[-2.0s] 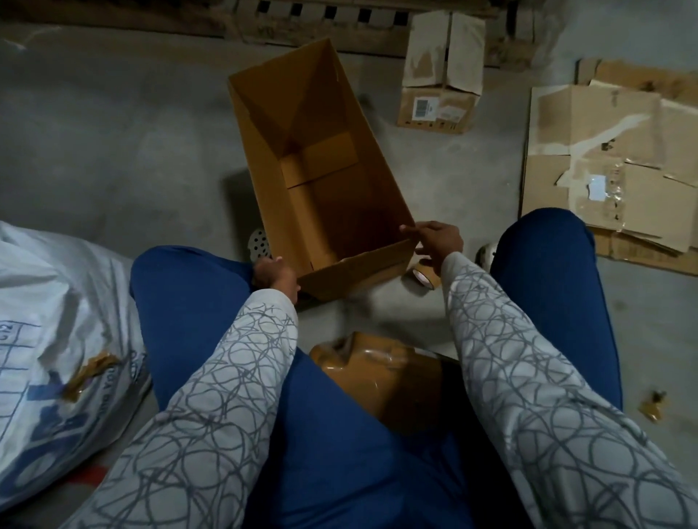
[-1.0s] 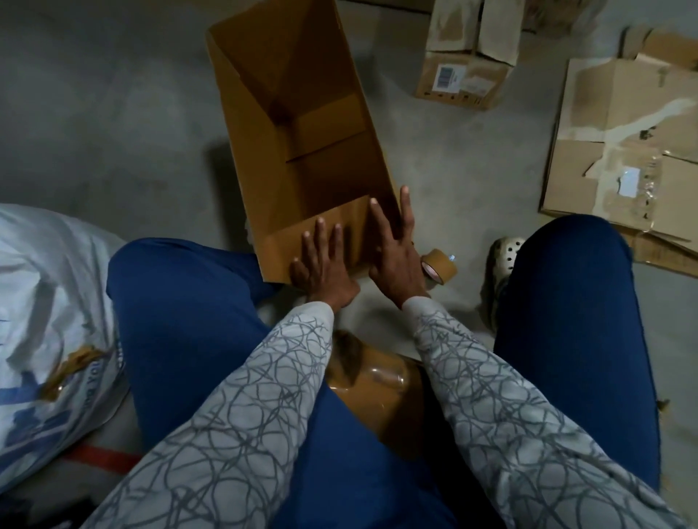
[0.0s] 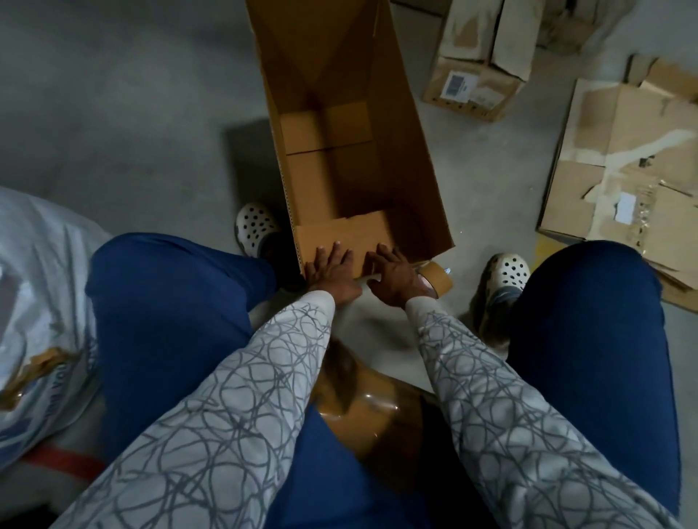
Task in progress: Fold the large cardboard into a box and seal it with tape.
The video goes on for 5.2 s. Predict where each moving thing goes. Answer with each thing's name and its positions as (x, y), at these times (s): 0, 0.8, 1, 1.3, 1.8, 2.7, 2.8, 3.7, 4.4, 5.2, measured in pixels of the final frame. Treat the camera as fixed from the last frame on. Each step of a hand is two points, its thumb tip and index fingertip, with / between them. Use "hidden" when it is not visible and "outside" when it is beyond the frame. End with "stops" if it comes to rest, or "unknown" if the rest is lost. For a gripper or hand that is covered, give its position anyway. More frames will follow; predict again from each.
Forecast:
large brown cardboard box: (347, 142) (350, 164) (350, 164) (337, 166) (337, 168) (362, 175) (365, 176) (365, 161) (372, 149) (358, 155)
left hand: (361, 285)/(349, 247) (343, 95)/(342, 50) (319, 66)/(307, 11) (300, 81)/(283, 42) (279, 111)/(264, 104) (291, 141)/(299, 107) (294, 139)/(304, 106) (363, 262)/(304, 226) (371, 263)/(345, 215) (365, 281)/(375, 245)
right hand: (368, 280)/(371, 249) (340, 122)/(347, 82) (316, 74)/(320, 29) (288, 47)/outside (280, 55)/outside (309, 139)/(307, 115) (313, 136)/(308, 113) (402, 267)/(403, 223) (372, 290)/(367, 264) (447, 218)/(453, 206)

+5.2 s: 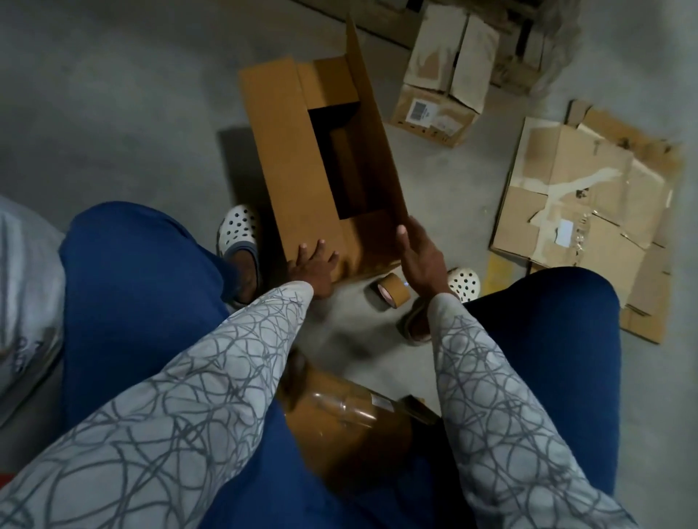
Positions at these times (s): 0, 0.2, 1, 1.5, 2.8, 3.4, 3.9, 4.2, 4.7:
large brown cardboard box: (325, 164) (324, 163) (325, 157) (327, 164) (334, 164) (332, 161) (341, 105) (346, 61) (351, 52)
left hand: (324, 286)/(336, 252) (322, 287)/(338, 253) (346, 251)/(344, 229) (344, 169)/(331, 144) (356, 263)/(361, 239) (348, 242)/(301, 269) (315, 190)/(268, 168) (318, 127)/(276, 105) (313, 111)/(279, 86)
right hand: (402, 228)/(409, 218) (366, 254)/(367, 239) (351, 268)/(354, 254) (354, 272)/(356, 247) (354, 269)/(363, 244) (356, 254)/(397, 234) (345, 207)/(369, 184) (345, 148)/(370, 127) (342, 137)/(367, 114)

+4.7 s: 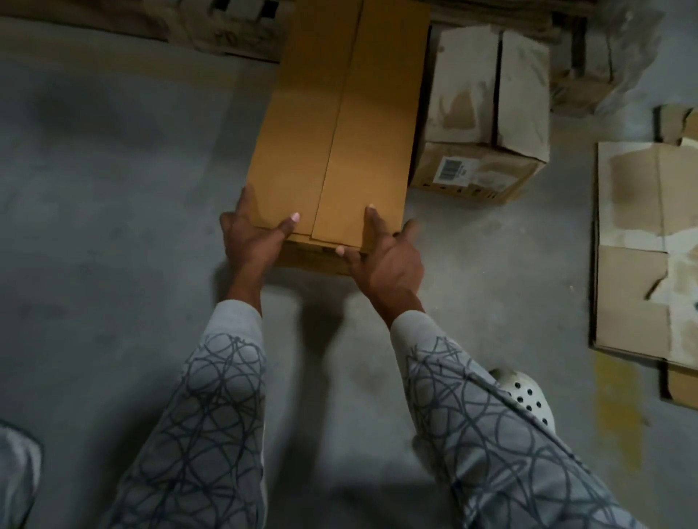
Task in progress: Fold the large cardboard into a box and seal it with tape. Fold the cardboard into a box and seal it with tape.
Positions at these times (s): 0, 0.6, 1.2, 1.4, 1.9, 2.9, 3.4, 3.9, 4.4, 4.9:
tan cardboard box with torn tape marks: (650, 251) (650, 251) (650, 251) (650, 251) (650, 251) (650, 251) (671, 252) (692, 245) (501, 254) (557, 272)
left hand: (296, 214)/(244, 186) (305, 200)/(276, 185) outside outside outside (665, 386)/(649, 385) (681, 402)/(671, 407) (640, 394)/(635, 393) unknown
right hand: (344, 247)/(377, 205) (364, 256)/(378, 195) outside outside outside (667, 355)/(654, 361) (689, 347)/(672, 355) (676, 327)/(686, 324) outside unknown

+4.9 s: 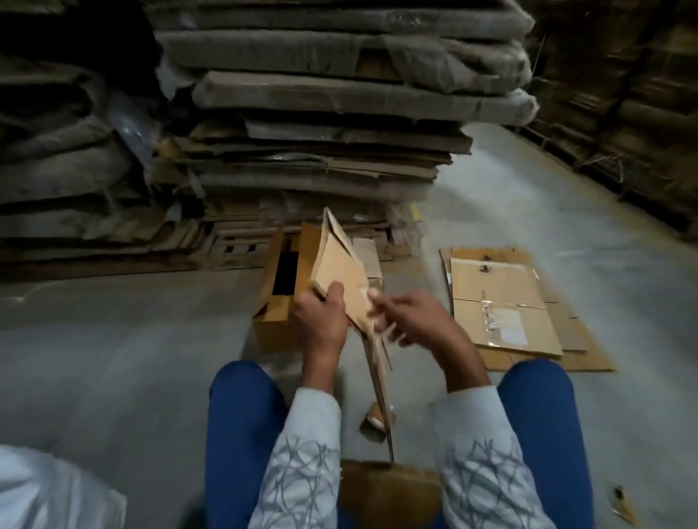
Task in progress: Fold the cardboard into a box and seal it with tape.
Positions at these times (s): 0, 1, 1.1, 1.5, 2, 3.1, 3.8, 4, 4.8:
tan cardboard box with torn tape marks: (351, 294) (390, 383) (390, 384) (387, 382) (383, 365) (387, 268) (393, 280) (392, 280) (393, 287)
left hand: (335, 280)/(340, 287) (347, 288)/(374, 297) (343, 291)/(371, 299) (330, 292)/(353, 292) (350, 292)/(357, 292) (380, 298)/(375, 298) (371, 307)/(362, 300) (368, 310)/(359, 303) (360, 329)/(355, 327)
right hand: (370, 291)/(370, 321) (374, 273)/(372, 274) (380, 277)/(377, 276) (366, 307)/(377, 275) (386, 307)/(409, 247) (414, 295)/(420, 283) (415, 318)/(425, 299) (424, 335)/(424, 325) (403, 340)/(404, 337)

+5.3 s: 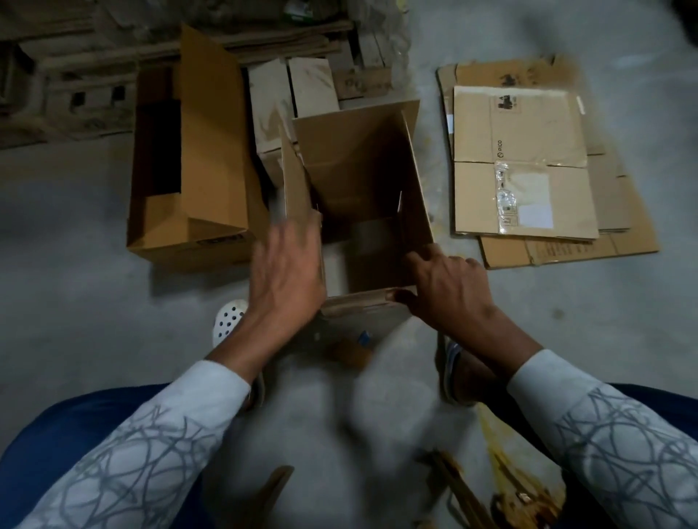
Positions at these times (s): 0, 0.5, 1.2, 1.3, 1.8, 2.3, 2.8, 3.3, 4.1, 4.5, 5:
tan cardboard box with torn tape marks: (358, 207) (357, 205) (367, 212) (367, 213) (349, 204) (360, 202) (372, 211) (381, 210) (381, 218) (375, 218) (373, 217)
left hand: (319, 268)/(313, 213) (347, 284)/(335, 267) (325, 263)/(307, 247) (340, 276)/(323, 250) (351, 317)/(351, 274) (367, 325)/(370, 288) (327, 231)/(329, 186) (314, 241)/(311, 209) (331, 248)/(330, 211) (373, 275)/(370, 205) (349, 319)/(356, 272)
right hand: (391, 293)/(410, 261) (402, 281)/(423, 236) (409, 286)/(434, 243) (405, 289)/(422, 241) (389, 309)/(390, 265) (378, 303)/(388, 258) (333, 198)/(336, 138) (411, 182)/(412, 121) (401, 222)/(385, 196) (373, 270)/(381, 245) (400, 306)/(425, 263)

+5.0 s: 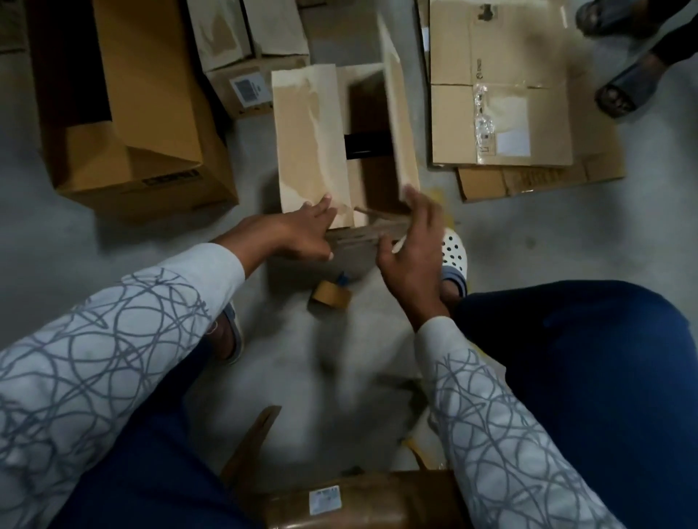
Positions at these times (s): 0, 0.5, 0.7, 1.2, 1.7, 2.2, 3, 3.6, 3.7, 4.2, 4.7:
tan cardboard box with torn tape marks: (347, 147) (349, 154) (350, 164) (351, 185) stops
roll of brown packing tape: (332, 296) (332, 296) (332, 296) (330, 297) (345, 295) (367, 338) (332, 358) (345, 349) (345, 348) (346, 378) (342, 373)
small blue cutter: (342, 279) (342, 279) (342, 279) (348, 287) hidden hidden hidden (386, 325) (387, 320) (366, 319) (349, 312)
left hand: (328, 255)/(332, 204) (314, 267)/(334, 216) (316, 271)/(337, 221) (313, 275)/(317, 238) (343, 320)/(334, 318) (333, 370)/(334, 355) (325, 346)/(310, 345) (332, 359)/(318, 343) (329, 355)/(318, 341) (361, 377)/(352, 363) (353, 350)/(344, 344)
right hand: (383, 235)/(409, 186) (359, 282)/(357, 229) (365, 283)/(369, 252) (323, 315)/(342, 302) (362, 280)/(346, 296) (374, 355)/(361, 341) (339, 370)/(346, 347) (364, 363)/(383, 338) (366, 363)/(382, 340) (377, 359)/(385, 340) (372, 352)/(378, 354)

